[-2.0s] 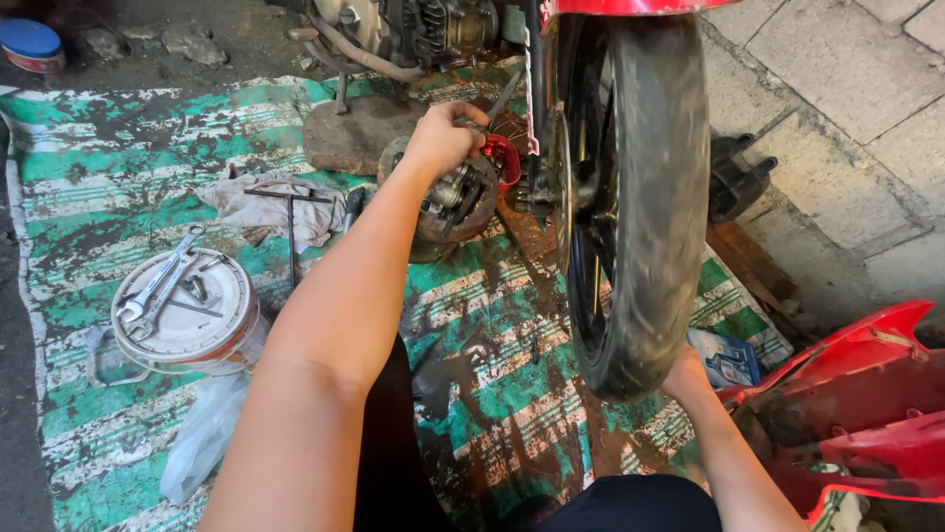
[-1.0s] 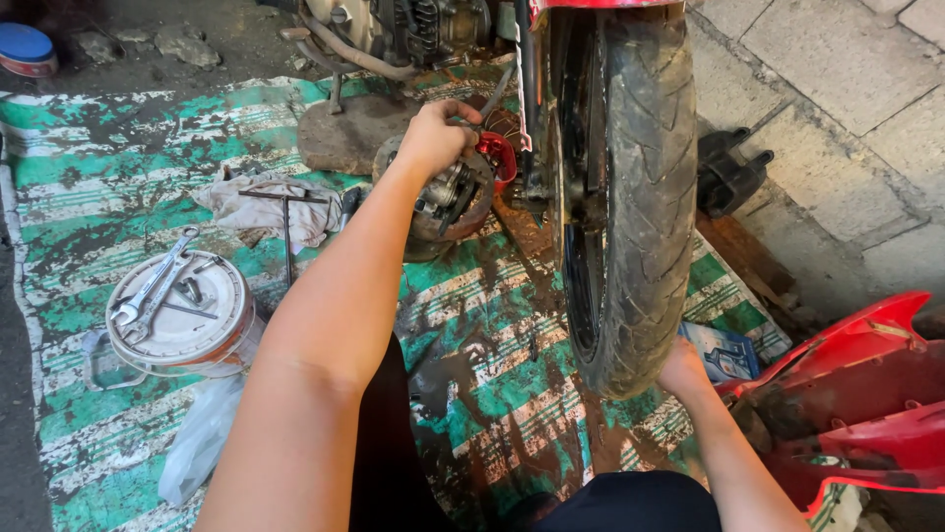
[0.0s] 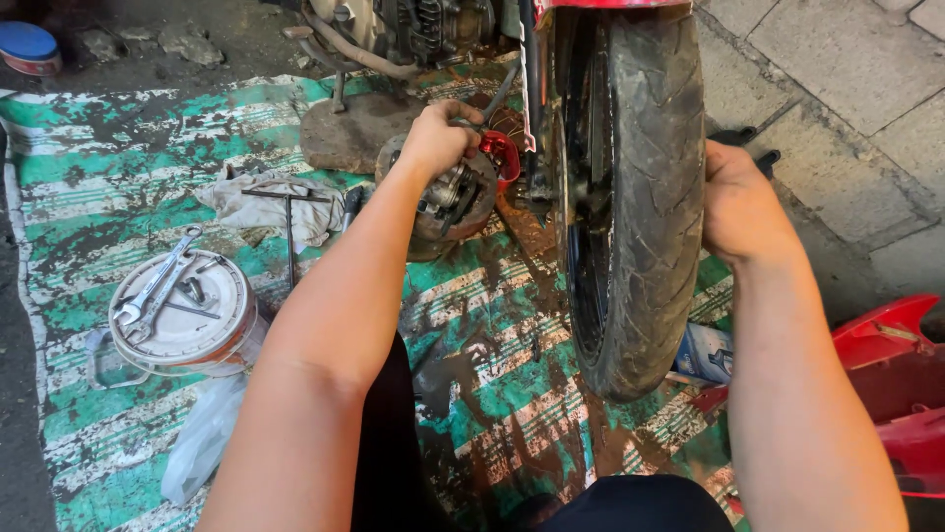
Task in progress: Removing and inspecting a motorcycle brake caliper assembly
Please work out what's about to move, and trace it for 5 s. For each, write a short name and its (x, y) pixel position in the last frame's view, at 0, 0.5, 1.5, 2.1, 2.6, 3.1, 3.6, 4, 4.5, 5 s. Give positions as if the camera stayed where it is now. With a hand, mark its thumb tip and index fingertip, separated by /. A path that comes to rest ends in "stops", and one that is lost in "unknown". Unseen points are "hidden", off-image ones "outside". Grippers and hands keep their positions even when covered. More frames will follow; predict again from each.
right hand: (658, 178)/(644, 147) (639, 335)/(631, 322) (657, 340)/(654, 344) (654, 342)/(653, 346) (652, 340)/(650, 343) (655, 343)/(653, 346) (657, 342)/(652, 346) (678, 261)/(673, 251) (669, 152)/(669, 131) (674, 150)/(670, 137)

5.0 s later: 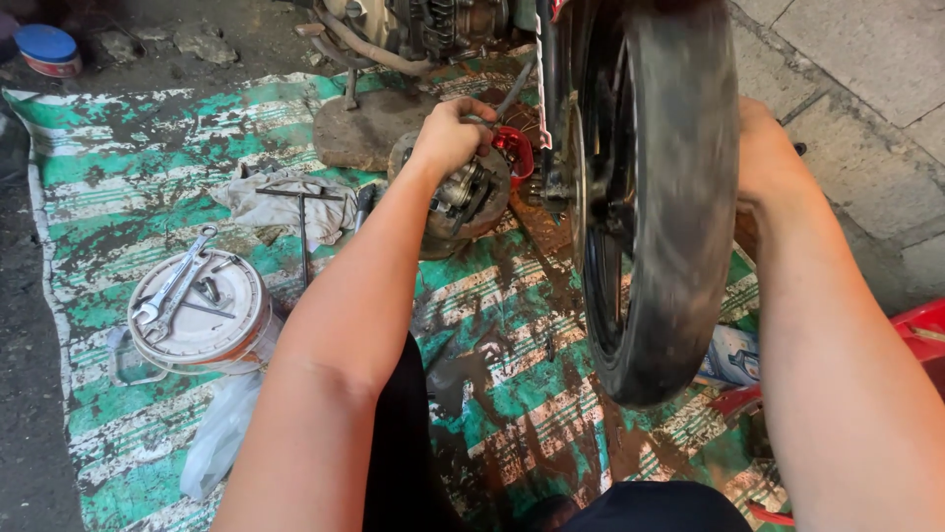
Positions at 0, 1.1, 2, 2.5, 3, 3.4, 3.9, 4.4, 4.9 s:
right hand: (692, 142)/(688, 128) (673, 309)/(669, 299) (685, 382)/(676, 387) (683, 381)/(680, 381) (682, 382)/(681, 388) (680, 383)/(680, 384) (683, 383)/(684, 395) (686, 381)/(678, 372) (676, 371)/(679, 376)

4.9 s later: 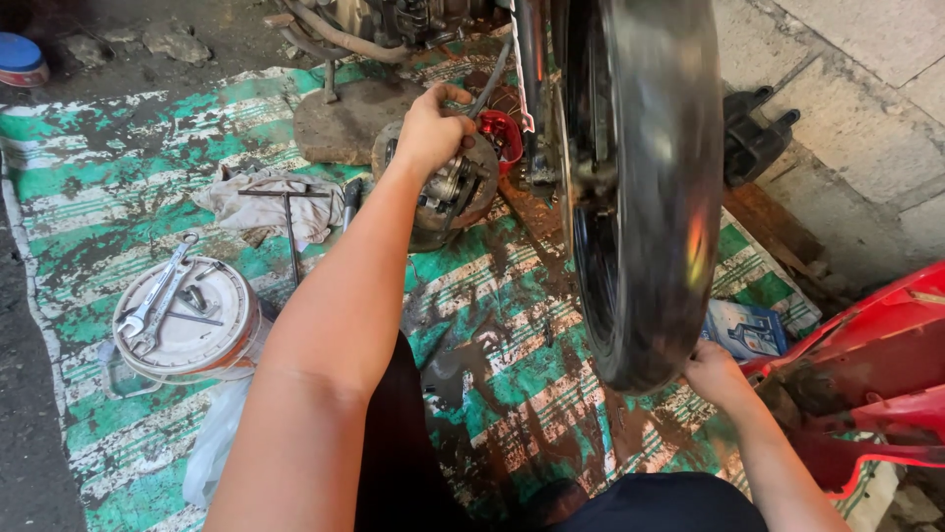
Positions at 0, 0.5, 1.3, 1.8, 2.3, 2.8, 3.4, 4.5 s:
right hand: (671, 355)/(675, 359) (681, 368)/(676, 369) (673, 362)/(678, 363) (679, 366)/(679, 370) (675, 364)/(675, 353) (680, 355)/(681, 348) (679, 339)/(688, 329) (673, 134)/(672, 115)

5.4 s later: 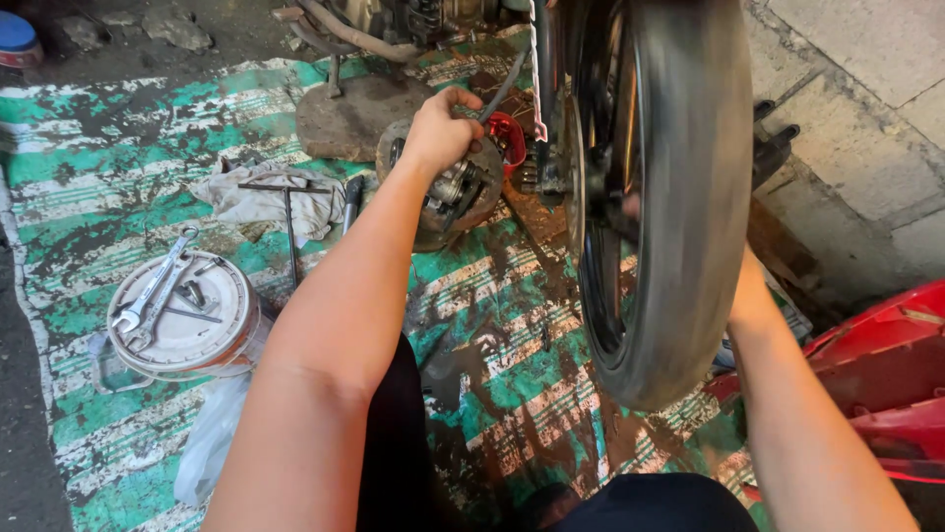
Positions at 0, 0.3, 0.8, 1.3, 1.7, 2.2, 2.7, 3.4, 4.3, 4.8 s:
motorcycle front wheel with black tire: (659, 189) (662, 189) (661, 192) (661, 192) (664, 188) (665, 186) (666, 189) (666, 191) (670, 199) (679, 209)
metal brake caliper with hose: (450, 182) (452, 180) (453, 183) (456, 182) (454, 180) (455, 178) (455, 181) (457, 185) (457, 191) (474, 191)
left hand: (471, 134)/(477, 109) (473, 133)/(479, 105) (477, 137)/(482, 110) (478, 133)/(484, 107) (477, 132)/(483, 105) (476, 130)/(484, 104) (477, 133)/(485, 105) (479, 134)/(486, 110) (483, 139)/(486, 118) (500, 141)/(501, 119)
right hand: (691, 297)/(690, 275) (698, 328)/(697, 306) (704, 358)/(705, 335) (703, 368)/(704, 347) (704, 375)/(706, 354) (705, 387)/(709, 366) (706, 403)/(711, 383) (712, 355)/(720, 341) (858, 462)/(849, 460) (550, 430)/(629, 386)

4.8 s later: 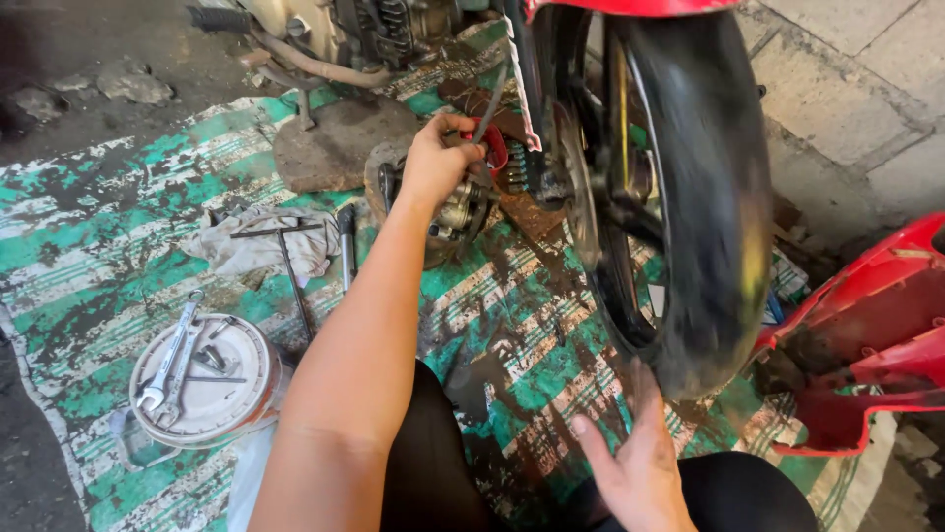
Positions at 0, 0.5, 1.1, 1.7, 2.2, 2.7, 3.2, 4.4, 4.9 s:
motorcycle front wheel with black tire: (661, 192) (669, 193) (681, 172) (660, 148) stops
metal brake caliper with hose: (459, 204) (457, 213) (468, 232) (506, 247) (535, 269) (537, 253) (570, 269) (548, 255) (545, 252)
left hand: (476, 151)/(473, 129) (478, 159)/(476, 132) (498, 168)/(506, 152) (526, 175)/(538, 164) (544, 174)/(558, 171) (559, 216)/(535, 175) (576, 219)/(581, 190) (560, 242)/(555, 217) (551, 219)/(546, 196)
right hand: (578, 425)/(643, 367) (587, 416)/(627, 334) (726, 336)/(728, 317) (672, 308)/(667, 299) (573, 304)/(541, 256) (543, 305)/(545, 243) (595, 309)/(571, 244) (597, 259)/(567, 251) (558, 324)/(561, 249)

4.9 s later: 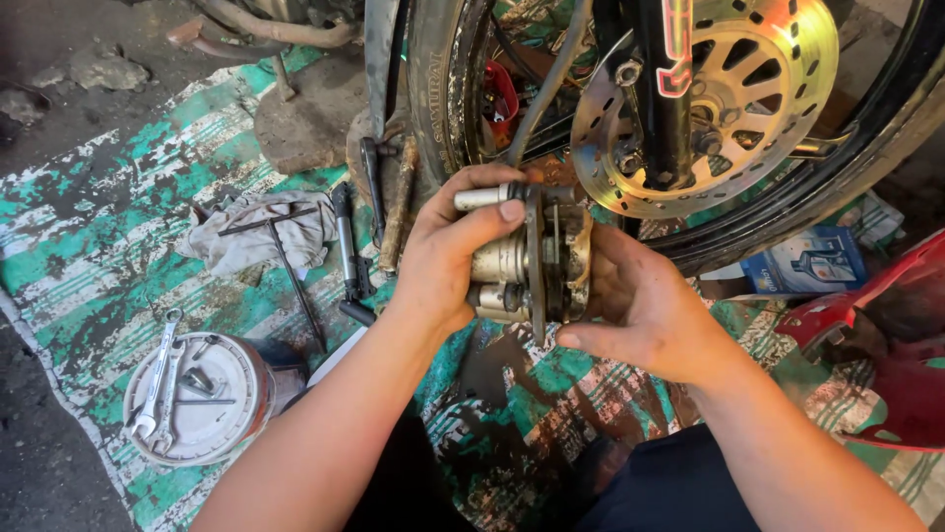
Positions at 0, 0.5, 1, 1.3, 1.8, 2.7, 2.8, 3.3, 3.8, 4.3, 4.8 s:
metal brake caliper with hose: (529, 254) (526, 253) (528, 252) (532, 249) (521, 249) (517, 244) (516, 244) (514, 241) (519, 238) (515, 169) (507, 168)
left hand: (530, 214)/(525, 177) (522, 211)/(520, 176) (529, 211)/(524, 174) (529, 206)/(526, 174) (518, 198)/(525, 172) (509, 189)/(519, 163) (507, 189)/(517, 164) (508, 184)/(519, 162) (503, 174)/(520, 156) (426, 172)/(454, 71) (518, 258)/(431, 100)
right hand: (551, 348)/(555, 239) (550, 339)/(557, 250) (551, 336)/(559, 242) (572, 337)/(561, 232) (562, 346)/(607, 168) (556, 327)/(564, 168) (554, 324)/(567, 176) (548, 320)/(557, 164) (553, 333)/(554, 155) (576, 283)/(580, 91) (575, 278)/(583, 84)

